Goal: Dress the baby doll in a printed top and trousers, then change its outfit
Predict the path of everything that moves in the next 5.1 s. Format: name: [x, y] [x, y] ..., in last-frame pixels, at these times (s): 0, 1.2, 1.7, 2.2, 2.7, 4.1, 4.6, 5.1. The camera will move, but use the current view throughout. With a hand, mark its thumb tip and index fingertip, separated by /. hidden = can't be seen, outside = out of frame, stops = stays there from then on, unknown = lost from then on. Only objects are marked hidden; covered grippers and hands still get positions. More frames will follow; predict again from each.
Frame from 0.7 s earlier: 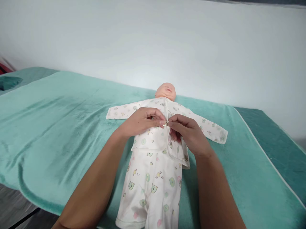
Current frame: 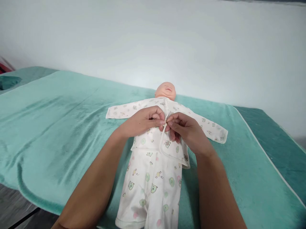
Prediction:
left hand: [166, 121]/[163, 122] [165, 130]/[165, 125] [166, 129]/[163, 126] [167, 119]/[156, 125] [163, 110]/[170, 104] [88, 141]/[89, 129] unknown
right hand: [168, 120]/[168, 123] [169, 121]/[167, 120] [170, 120]/[168, 116] [172, 117]/[171, 115] [172, 115]/[165, 114] unknown

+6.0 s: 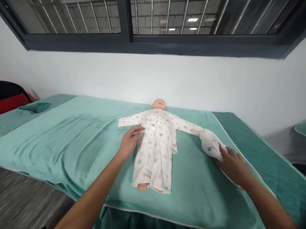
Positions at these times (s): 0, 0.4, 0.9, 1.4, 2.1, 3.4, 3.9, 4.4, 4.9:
white printed baby top: [158, 127] [158, 127] [158, 127] [158, 126] [158, 126] [159, 128] [175, 131] [176, 133] [177, 130]
white baby outfit with teal print: [211, 144] [194, 134] stops
left hand: [142, 131]/[144, 129] [157, 112]/[160, 111] [155, 111]/[162, 109] [160, 112]/[162, 114] [160, 115]/[160, 116] [159, 121]/[152, 122] [154, 117]/[150, 117] [131, 114]/[131, 114] [138, 115]/[143, 111]
right hand: [217, 155]/[219, 143] [165, 123]/[165, 116] [160, 110]/[161, 113] [163, 110]/[163, 108] [161, 114]/[162, 115] [167, 116]/[167, 118] [185, 128]/[182, 124] [176, 124]/[170, 116] [195, 123]/[197, 121]

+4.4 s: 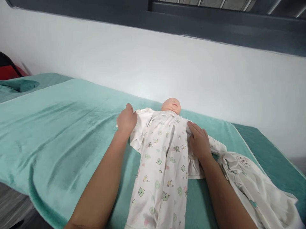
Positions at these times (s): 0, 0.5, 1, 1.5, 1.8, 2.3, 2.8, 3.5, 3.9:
baby doll: [171, 108] [171, 108] [171, 108] [171, 108] [180, 109] [182, 110] [170, 106] [174, 108] [173, 109]
white printed baby top: [192, 149] [197, 146] [142, 134] [140, 135] [143, 136] [144, 138] [139, 135] [194, 147] [195, 149]
left hand: [135, 113]/[134, 112] [144, 116]/[151, 111] [140, 115]/[146, 112] [138, 114]/[140, 109] [136, 113]/[141, 108] [142, 118]/[145, 111] [133, 116]/[136, 112] [175, 121]/[178, 120] [190, 132]/[190, 130]
right hand: [192, 134]/[185, 123] [220, 140]/[220, 136] [155, 118]/[153, 114] [145, 120]/[147, 119] [153, 117]/[153, 116] [152, 115]/[153, 115] [174, 109]/[170, 108] [199, 130]/[198, 125] [200, 130]/[197, 127]

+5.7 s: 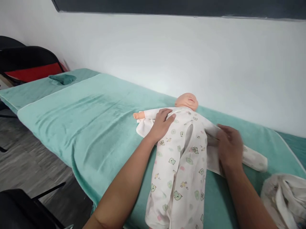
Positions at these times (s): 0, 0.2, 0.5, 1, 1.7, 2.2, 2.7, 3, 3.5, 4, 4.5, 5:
white printed baby top: [214, 151] [239, 158] stops
white printed baby trousers: [180, 165] [179, 167] [179, 171] [178, 171] [177, 175] [177, 177] [175, 179] [175, 179] [182, 171] [177, 180] [176, 185] [175, 191]
left hand: [174, 114]/[174, 112] [175, 114]/[174, 113] [177, 115]/[176, 119] [178, 116]/[176, 121] [173, 113]/[168, 123] [172, 113]/[163, 124] [170, 113]/[162, 125] [168, 113]/[161, 124] [167, 109]/[160, 122] [171, 138]/[165, 136] [159, 148]/[156, 151] [162, 166]/[154, 171]
right hand: [221, 130]/[219, 126] [202, 126]/[199, 118] [198, 128]/[198, 117] [195, 131]/[199, 126] [198, 131]/[209, 141] [198, 133]/[209, 143] [200, 154]/[201, 148] [196, 150]/[199, 154] [201, 140]/[210, 149] [196, 162]/[197, 152] [202, 165]/[205, 169] [201, 187]/[203, 191]

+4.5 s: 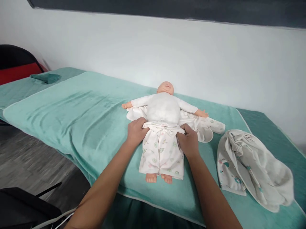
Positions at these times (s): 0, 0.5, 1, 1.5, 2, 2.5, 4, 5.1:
white printed baby trousers: [162, 150] [161, 155] [160, 158] [161, 156] [162, 160] [144, 201] hidden [129, 130]
left hand: [147, 125]/[144, 127] [149, 136]/[143, 140] [152, 152]/[145, 150] [156, 171]/[155, 146] [149, 162]/[156, 153] [128, 198]/[143, 176] [75, 121]/[55, 123] [133, 111]/[128, 108]
right hand: [178, 131]/[180, 133] [177, 145]/[178, 147] [168, 156]/[176, 157] [159, 178]/[170, 155] [167, 162]/[177, 166] outside/[164, 196] unknown

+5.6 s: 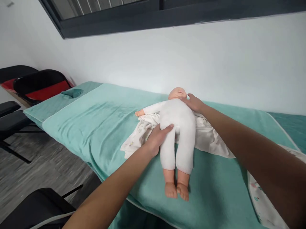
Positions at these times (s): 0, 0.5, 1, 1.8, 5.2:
baby doll: [177, 118] [139, 100] [129, 98] [127, 102] [127, 102]
white printed baby top: [207, 135] [207, 135] [207, 135] [185, 142] hidden
white printed baby trousers: [138, 138] [138, 138] [138, 138] [169, 148] hidden
left hand: [176, 126]/[175, 124] [134, 95]/[137, 102] [122, 100]/[120, 102] [168, 141]/[170, 140] unknown
right hand: [179, 97]/[186, 96] [150, 84]/[155, 85] [144, 87]/[149, 87] [182, 137]/[176, 137] [163, 167]/[160, 165]

